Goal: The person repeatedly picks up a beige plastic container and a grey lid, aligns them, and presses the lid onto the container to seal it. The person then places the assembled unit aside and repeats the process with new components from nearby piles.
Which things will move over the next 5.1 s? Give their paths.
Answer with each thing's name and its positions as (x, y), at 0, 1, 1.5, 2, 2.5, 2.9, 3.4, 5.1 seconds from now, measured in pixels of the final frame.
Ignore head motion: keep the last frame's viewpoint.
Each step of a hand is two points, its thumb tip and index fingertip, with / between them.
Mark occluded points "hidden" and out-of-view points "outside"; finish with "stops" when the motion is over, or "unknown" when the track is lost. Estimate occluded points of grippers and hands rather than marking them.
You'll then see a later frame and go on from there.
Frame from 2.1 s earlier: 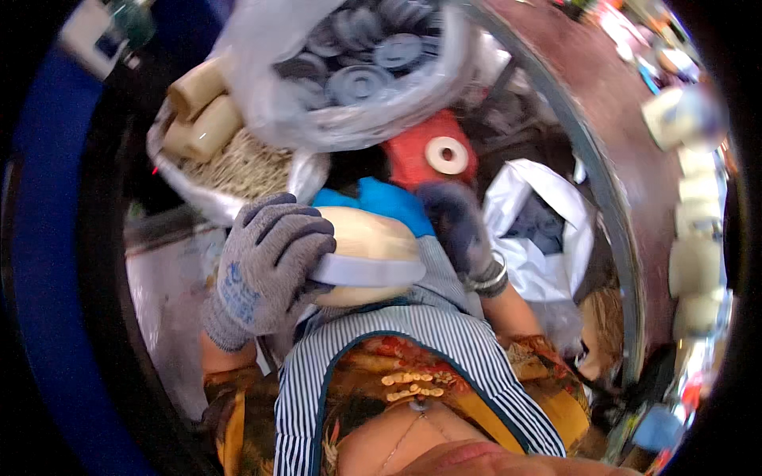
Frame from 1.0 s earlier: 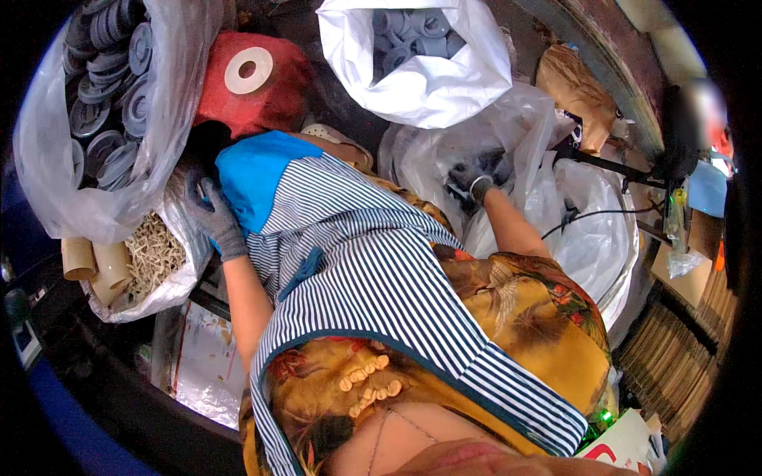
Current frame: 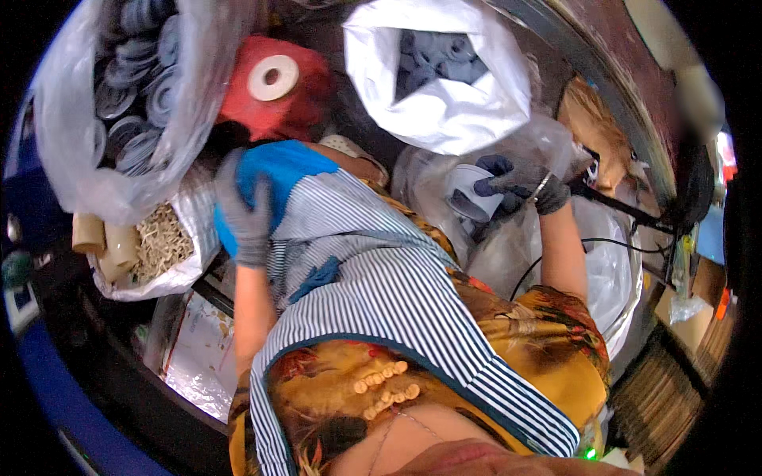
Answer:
grey jug top with spout and handle: (474, 193) (290, 65) (269, 51) (254, 62) (239, 75) stops
left hand: (266, 180)/(241, 157) (243, 195)/(215, 192) (247, 190)/(224, 188) (252, 182)/(229, 180) (247, 182)/(225, 181) (252, 179)/(228, 178) (251, 180)/(227, 179) (208, 290)/(197, 278)
right hand: (476, 185)/(470, 171) (322, 75)/(336, 63) (297, 64)/(299, 33) (269, 71)/(274, 29) (233, 188)/(214, 174) (237, 178)/(223, 166) (239, 177)/(225, 165) (246, 298)/(178, 231)

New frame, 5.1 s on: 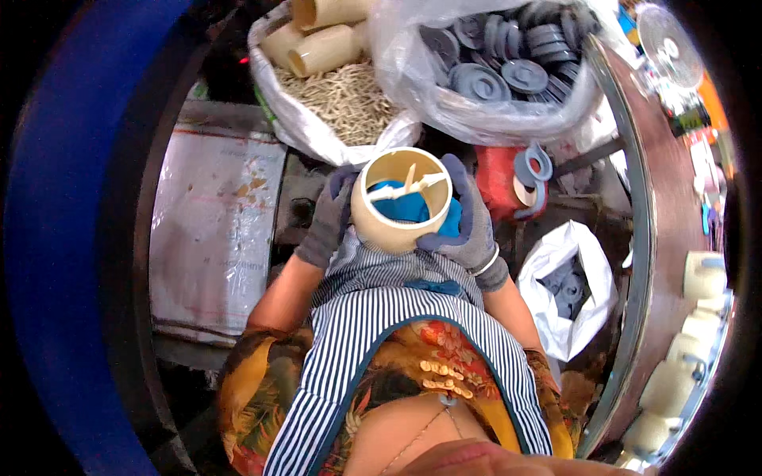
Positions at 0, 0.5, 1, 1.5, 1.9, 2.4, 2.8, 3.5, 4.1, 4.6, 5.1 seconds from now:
grey jug top with spout and handle: (533, 168) (533, 168) (533, 168) (533, 168) (533, 165) (499, 168) (472, 166) (466, 167) (464, 172) (482, 159) (467, 167)
beige plastic jug body: (401, 200) (437, 194) (441, 209) (445, 213) (425, 225) (427, 231) (434, 235) (431, 232) (430, 231) (432, 221) (432, 224)
left hand: (352, 182)/(351, 165) (455, 226)/(458, 186) (460, 238)/(448, 221) (355, 83)/(366, 85) (430, 176)/(450, 167) (435, 182)/(453, 170) (444, 175)/(460, 168) (441, 174)/(447, 165) (466, 171)/(467, 167) (438, 138)/(462, 169) (449, 146)/(466, 174)
right hand: (416, 241)/(452, 162) (427, 240)/(474, 183) (428, 246)/(476, 191) (441, 253)/(487, 194) (518, 199)/(525, 182) (540, 176)/(529, 173) (511, 169)/(499, 180) (505, 171)/(494, 170) (495, 183)/(492, 173) (513, 169)/(500, 173) (502, 171)/(492, 173)

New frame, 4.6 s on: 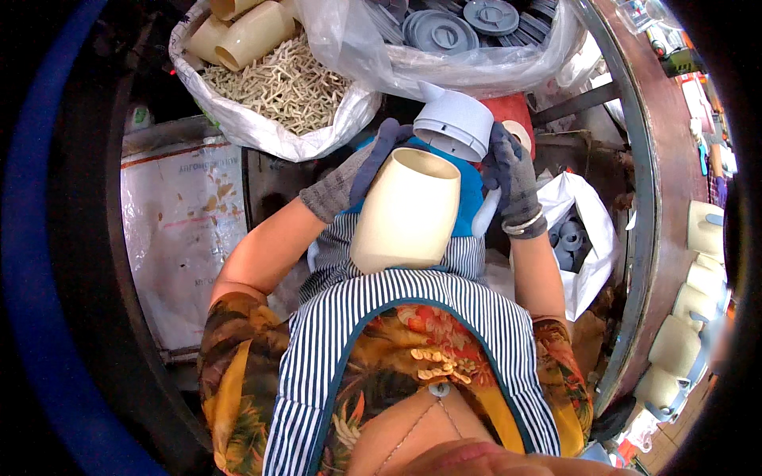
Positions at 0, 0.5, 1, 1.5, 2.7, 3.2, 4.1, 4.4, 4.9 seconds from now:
grey jug top with spout and handle: (454, 123) (438, 134) (438, 142) (416, 146) (538, 104) (454, 76) (289, 169) (298, 196) (286, 226)
beige plastic jug body: (406, 212) (408, 214) (408, 217) (401, 219) (504, 139) (484, 110) (362, 136) (371, 162) (376, 214)
round grey jug base: hidden hidden hidden hidden hidden hidden (456, 189) (454, 192) (466, 211)
cream ring-shaped disc: (517, 136) (517, 136) (517, 136) (512, 138) (582, 92) (530, 135) (506, 132) stops
left hand: (394, 117)/(431, 141) (409, 123)/(437, 145) (442, 146)/(437, 140) (406, 153)/(408, 141) (510, 129)/(516, 72) (452, 89)/(444, 56) (283, 156)/(279, 142) (301, 181)/(293, 163) (270, 180)/(303, 176)
right hand: (492, 132)/(477, 136) (479, 136)/(468, 137) (471, 148)/(466, 138) (506, 137)/(519, 125) (589, 108)/(597, 92) (514, 147)/(525, 128) (463, 214)/(462, 188) (450, 209)/(462, 176) (461, 222)/(469, 176)

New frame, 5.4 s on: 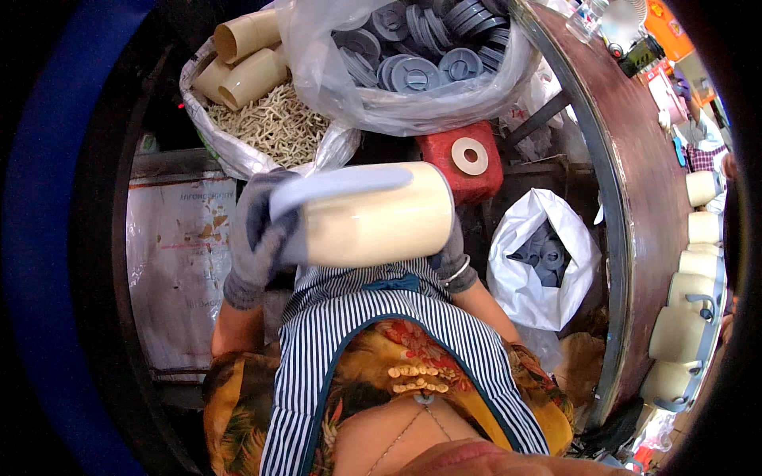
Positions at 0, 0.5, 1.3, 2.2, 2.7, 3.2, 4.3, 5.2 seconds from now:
grey jug top with spout and handle: (289, 220) (455, 145) hidden hidden hidden hidden hidden hidden
beige plastic jug body: (375, 217) (486, 221) hidden hidden hidden hidden hidden hidden
grey jug top with spout and handle: hidden hidden hidden (483, 347) (485, 230) (529, 207) (461, 140) (461, 140)
beige plastic jug body: hidden hidden hidden hidden hidden hidden (201, 285) (337, 210)
left hand: (292, 220)/(290, 190) (449, 251)/(451, 113) (448, 228)/(465, 206) (438, 222)/(452, 199) (471, 212)/(485, 209) (411, 177)/(409, 163) (234, 249)/(204, 245) (342, 259)/(289, 192)
right hand: (424, 221)/(423, 193) (533, 242)/(547, 221) (472, 316)/(473, 313) (475, 347)/(482, 345) (508, 244)/(506, 222) (490, 248)/(509, 242) (528, 190)/(539, 182) (359, 258)/(364, 161)

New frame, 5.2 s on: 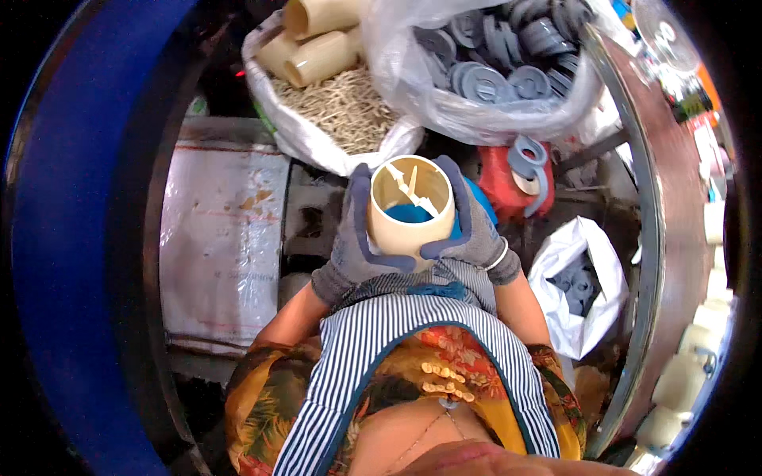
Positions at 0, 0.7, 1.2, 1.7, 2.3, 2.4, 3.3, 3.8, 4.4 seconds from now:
grey jug top with spout and handle: (527, 161) (527, 161) (527, 161) (530, 159) (473, 179) (472, 179) (472, 179) (468, 188) (444, 174)
beige plastic jug body: (411, 208) (437, 227) (436, 235) (438, 242) (437, 245) (437, 244) (436, 242) (435, 246) (431, 236)
beige plastic sprue: (410, 189) (397, 175) (389, 167) hidden hidden hidden hidden hidden hidden
left hand: (406, 258)/(366, 182) (446, 263)/(439, 248) (356, 110)/(376, 120) (430, 181)/(449, 173) (443, 188)/(457, 178) (441, 184)/(456, 177) (466, 172)/(466, 172) (473, 183)/(469, 185) (437, 180)/(433, 161)
right hand: (423, 259)/(443, 165) (435, 270)/(457, 200) (445, 281)/(467, 202) (532, 184)/(554, 173) (514, 190)/(505, 196) (511, 189)/(502, 195) (504, 189)/(496, 194) (496, 201)/(496, 202) (515, 185)/(531, 171)

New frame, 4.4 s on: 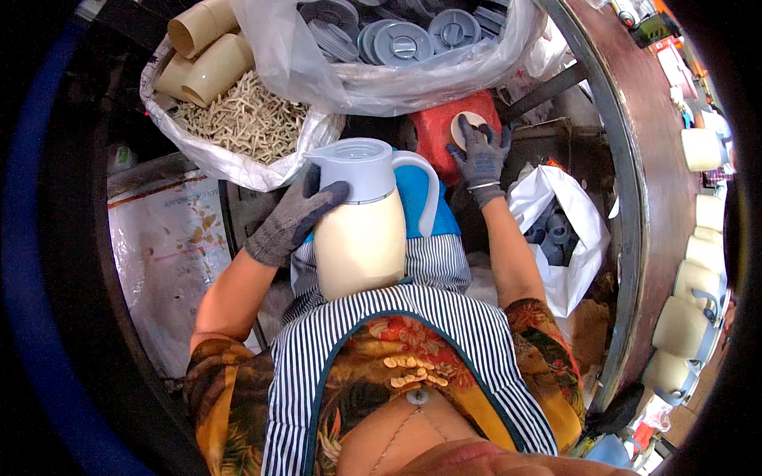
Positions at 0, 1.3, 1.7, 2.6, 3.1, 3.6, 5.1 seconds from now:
cream ring-shaped disc: (468, 130) (518, 162) (475, 134) stops
grey jug top with spout and handle: (357, 169) (499, 87) (221, 202) (251, 232) (240, 266) (252, 262) (279, 262)
beige plastic jug body: (361, 244) (466, 133) (282, 169) (318, 192) (303, 221) (333, 224) (384, 238)
round grey jug base: hidden hidden (393, 41) (415, 223) (426, 214) (426, 201) (476, 232)
left hand: (345, 186)/(345, 155) (514, 102)/(500, 68) (215, 200)/(207, 183) (237, 215)/(239, 200) (218, 241)/(231, 230) (234, 234)/(248, 221) (289, 282)/(277, 229)
right hand: (455, 143)/(470, 122) (524, 153)/(530, 142) (410, 64)/(410, 40) (424, 226)/(432, 190) (430, 242)/(409, 218) (433, 209)/(434, 168) (424, 239)/(438, 190)

